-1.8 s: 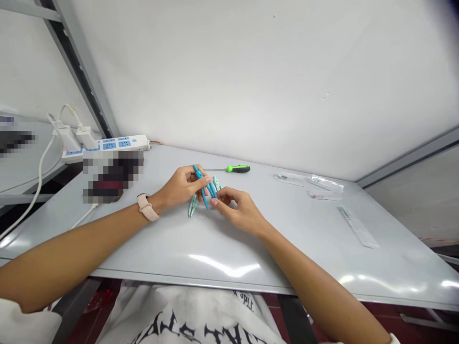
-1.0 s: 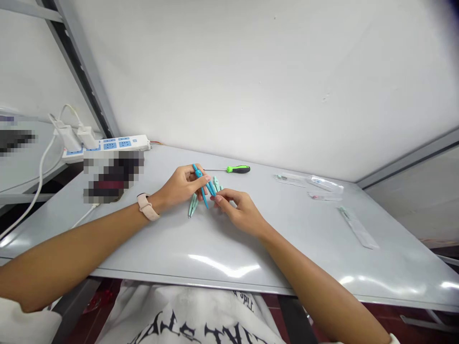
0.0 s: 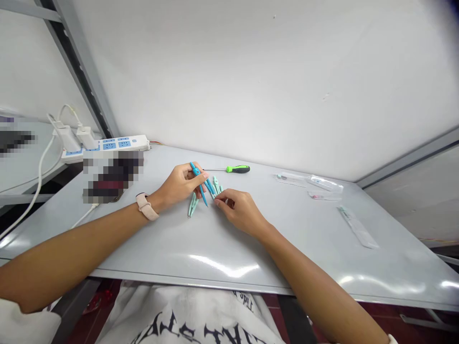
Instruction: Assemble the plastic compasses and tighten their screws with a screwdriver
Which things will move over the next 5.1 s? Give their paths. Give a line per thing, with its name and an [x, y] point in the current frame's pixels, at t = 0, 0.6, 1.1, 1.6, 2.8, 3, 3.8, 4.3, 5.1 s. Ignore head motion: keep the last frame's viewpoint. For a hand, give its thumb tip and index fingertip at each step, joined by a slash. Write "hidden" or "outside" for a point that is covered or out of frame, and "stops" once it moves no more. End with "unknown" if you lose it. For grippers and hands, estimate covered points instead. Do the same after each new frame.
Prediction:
blue plastic compass: [202, 182] [201, 181] [200, 181] [197, 177] [203, 184] [199, 179] [199, 193] [205, 196] [206, 198]
left hand: [213, 174]/[204, 180] [214, 174]/[204, 179] [213, 173]/[204, 178] [209, 169]/[202, 174] [215, 175]/[210, 183] [208, 170]/[204, 178] [215, 188]/[208, 193] [221, 194]/[214, 198] [223, 200]/[219, 200]
right hand: [218, 201]/[215, 206] [216, 206]/[214, 211] [214, 209]/[213, 212] [212, 209]/[214, 212] [218, 195]/[218, 205] [218, 196]/[219, 207] stops

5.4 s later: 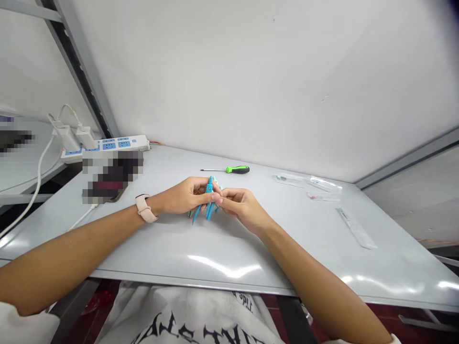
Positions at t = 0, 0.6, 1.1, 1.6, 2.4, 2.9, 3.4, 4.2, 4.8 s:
blue plastic compass: [207, 198] [208, 198] [201, 193] [194, 187] [188, 192] hidden hidden hidden hidden
mint green plastic compass: [191, 213] [191, 213] [191, 213] [191, 213] [191, 213] [191, 213] [196, 200] [213, 195] [216, 183]
left hand: [223, 201]/[221, 200] [223, 201]/[231, 188] [217, 179]/[211, 193] [206, 169]/[198, 187] [198, 181]/[195, 184] [198, 185]/[191, 189] [203, 188]/[193, 194] [216, 186]/[205, 190] [221, 189]/[212, 193]
right hand: [215, 198]/[218, 208] [219, 190]/[219, 198] [220, 190]/[223, 196] [219, 196]/[221, 204] [220, 195]/[222, 203] [219, 195]/[222, 203] [220, 196]/[221, 203] [212, 202]/[217, 211] [214, 199]/[213, 208]

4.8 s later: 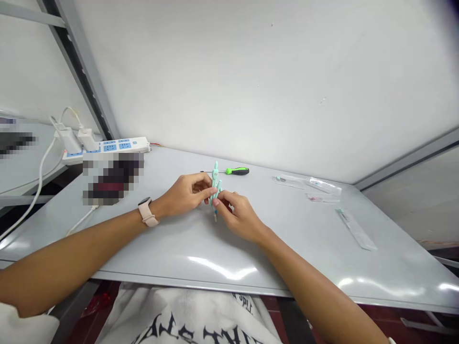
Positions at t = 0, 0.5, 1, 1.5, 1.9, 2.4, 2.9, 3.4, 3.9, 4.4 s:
mint green plastic compass: [215, 184] [210, 182] [204, 186] stops
left hand: [221, 191]/[212, 194] [215, 184]/[210, 186] [214, 178]/[208, 182] stops
right hand: [214, 200]/[213, 209] [218, 198]/[221, 206] [217, 200]/[220, 209] [218, 197]/[217, 210] [219, 197]/[219, 209] [219, 195]/[218, 205] stops

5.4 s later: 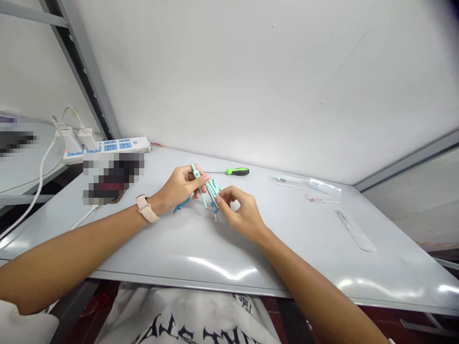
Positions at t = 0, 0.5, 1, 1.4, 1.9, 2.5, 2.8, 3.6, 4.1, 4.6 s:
mint green plastic compass: [203, 184] [201, 182] [201, 182] [201, 182] [202, 184] [203, 186] [203, 186] [208, 212] [207, 209] [200, 203]
left hand: [216, 178]/[205, 182] [213, 174]/[204, 179] [212, 174]/[204, 179] [212, 174]/[204, 179] [215, 177]/[206, 181] [215, 179]/[209, 183] [216, 181]/[209, 184] [220, 222]/[210, 218] [222, 211]/[213, 217] [215, 200]/[212, 204]
right hand: [218, 198]/[219, 202] [220, 198]/[217, 197] [224, 214]/[222, 220] [222, 216]/[221, 218] [220, 211]/[224, 213] [219, 204]/[224, 211] [220, 201]/[219, 206] [214, 205]/[220, 213] [231, 185]/[232, 196] [216, 200]/[214, 208]

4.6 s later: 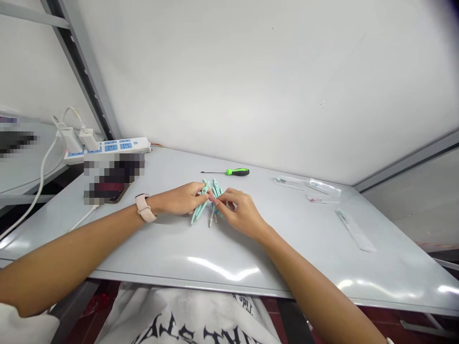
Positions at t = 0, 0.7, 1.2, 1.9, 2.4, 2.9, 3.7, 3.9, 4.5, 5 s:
mint green plastic compass: [200, 204] [193, 198] [189, 206] stops
mint green plastic compass: [211, 191] [211, 191] [211, 191] [212, 191] [214, 193] [215, 193] [210, 182] [209, 182] [207, 185] [203, 191]
left hand: [215, 201]/[212, 204] [201, 192]/[203, 188] [198, 187]/[193, 185] [199, 193]/[200, 192] [199, 193]/[199, 193] [199, 193]/[199, 194] [219, 190]/[215, 190] [220, 189]/[215, 191] [212, 191]/[210, 186] [218, 183]/[209, 187]
right hand: [216, 201]/[214, 209] [221, 200]/[219, 203] [222, 198]/[225, 200] [220, 199]/[225, 201] [226, 198]/[229, 200] [227, 201]/[230, 204] [220, 195]/[224, 200] [220, 196]/[223, 201] [224, 192]/[225, 201] [222, 192]/[227, 208]

